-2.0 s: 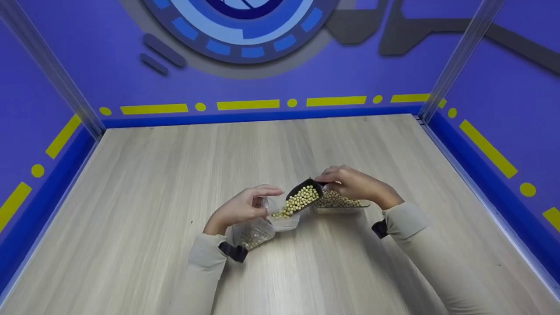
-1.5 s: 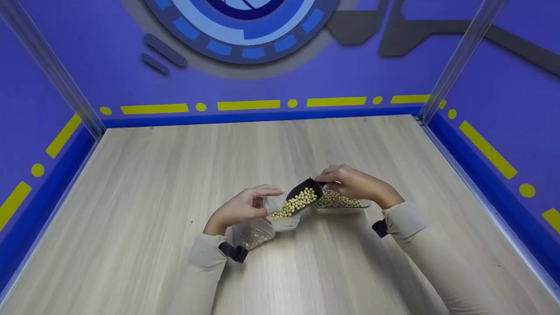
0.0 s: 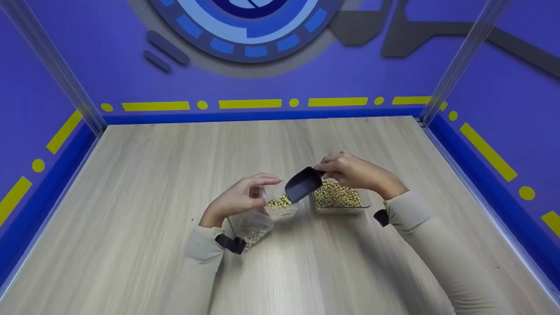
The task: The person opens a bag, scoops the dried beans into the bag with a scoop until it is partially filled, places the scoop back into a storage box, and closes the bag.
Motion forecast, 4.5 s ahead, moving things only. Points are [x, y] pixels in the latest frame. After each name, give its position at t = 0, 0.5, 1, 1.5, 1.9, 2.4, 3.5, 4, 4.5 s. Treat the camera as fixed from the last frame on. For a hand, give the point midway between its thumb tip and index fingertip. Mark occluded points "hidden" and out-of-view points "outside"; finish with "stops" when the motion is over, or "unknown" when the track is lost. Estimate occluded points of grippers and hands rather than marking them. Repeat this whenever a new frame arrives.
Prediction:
black plastic scoop: [304, 183] [305, 176] [305, 177] [313, 174] [323, 174] [339, 176] [356, 178] stops
right hand: [321, 177] [322, 171] [323, 173] [332, 170] [341, 170] [353, 174] [368, 176] stops

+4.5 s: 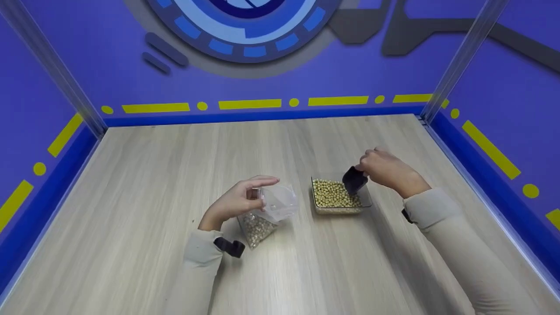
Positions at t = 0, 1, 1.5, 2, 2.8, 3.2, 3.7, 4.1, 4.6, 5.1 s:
black plastic scoop: [355, 179] [353, 179] [352, 182] [346, 185] [342, 187] [335, 190] stops
right hand: [367, 176] [362, 175] [363, 178] [359, 181] [356, 185] [351, 189] stops

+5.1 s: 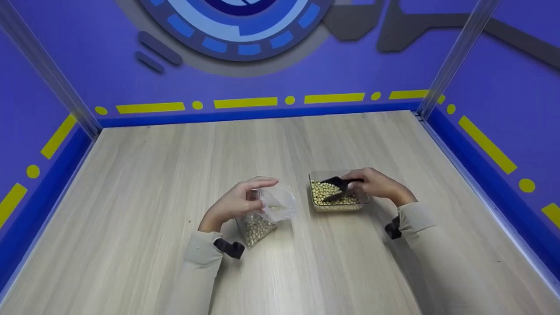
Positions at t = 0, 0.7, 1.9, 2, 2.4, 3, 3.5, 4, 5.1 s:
black plastic scoop: [333, 189] [331, 188] [333, 185] [333, 185] [334, 182] [336, 179] [337, 175] [332, 175] [305, 190]
right hand: [347, 186] [349, 184] [351, 183] [351, 183] [352, 181] [353, 180] [355, 177] [350, 175] [323, 187]

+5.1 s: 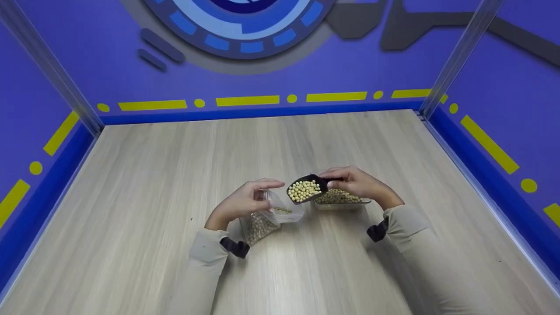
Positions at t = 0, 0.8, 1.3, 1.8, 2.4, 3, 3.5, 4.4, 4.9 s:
black plastic scoop: [307, 188] [303, 193] [304, 193] [305, 193] [306, 193] [307, 193] [308, 191] [333, 175] [349, 174]
right hand: [325, 185] [322, 188] [323, 187] [324, 187] [323, 187] [324, 186] [327, 185] [351, 171] [364, 169]

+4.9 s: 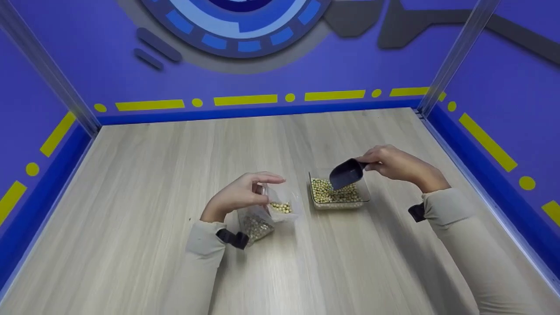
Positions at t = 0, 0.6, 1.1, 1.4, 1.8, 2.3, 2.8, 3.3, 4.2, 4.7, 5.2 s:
black plastic scoop: [347, 173] [353, 178] [358, 176] [358, 177] [357, 179] [356, 183] [353, 184] [350, 184] [341, 186] [334, 190] [333, 190]
right hand: [362, 168] [368, 172] [370, 171] [371, 173] [369, 175] [368, 179] [363, 179] [362, 180] [355, 184] [348, 188] [347, 188]

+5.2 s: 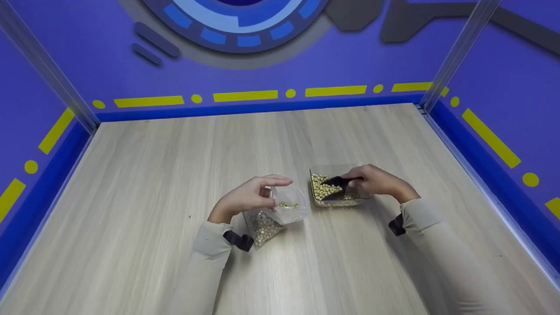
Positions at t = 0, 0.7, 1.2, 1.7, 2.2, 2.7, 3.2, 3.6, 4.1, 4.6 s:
black plastic scoop: [333, 187] [332, 186] [332, 184] [333, 185] [335, 183] [335, 180] [338, 176] [340, 171] [331, 172] [318, 180]
right hand: [348, 185] [348, 182] [350, 181] [351, 180] [352, 179] [353, 177] [355, 175] [358, 170] [348, 170] [335, 176]

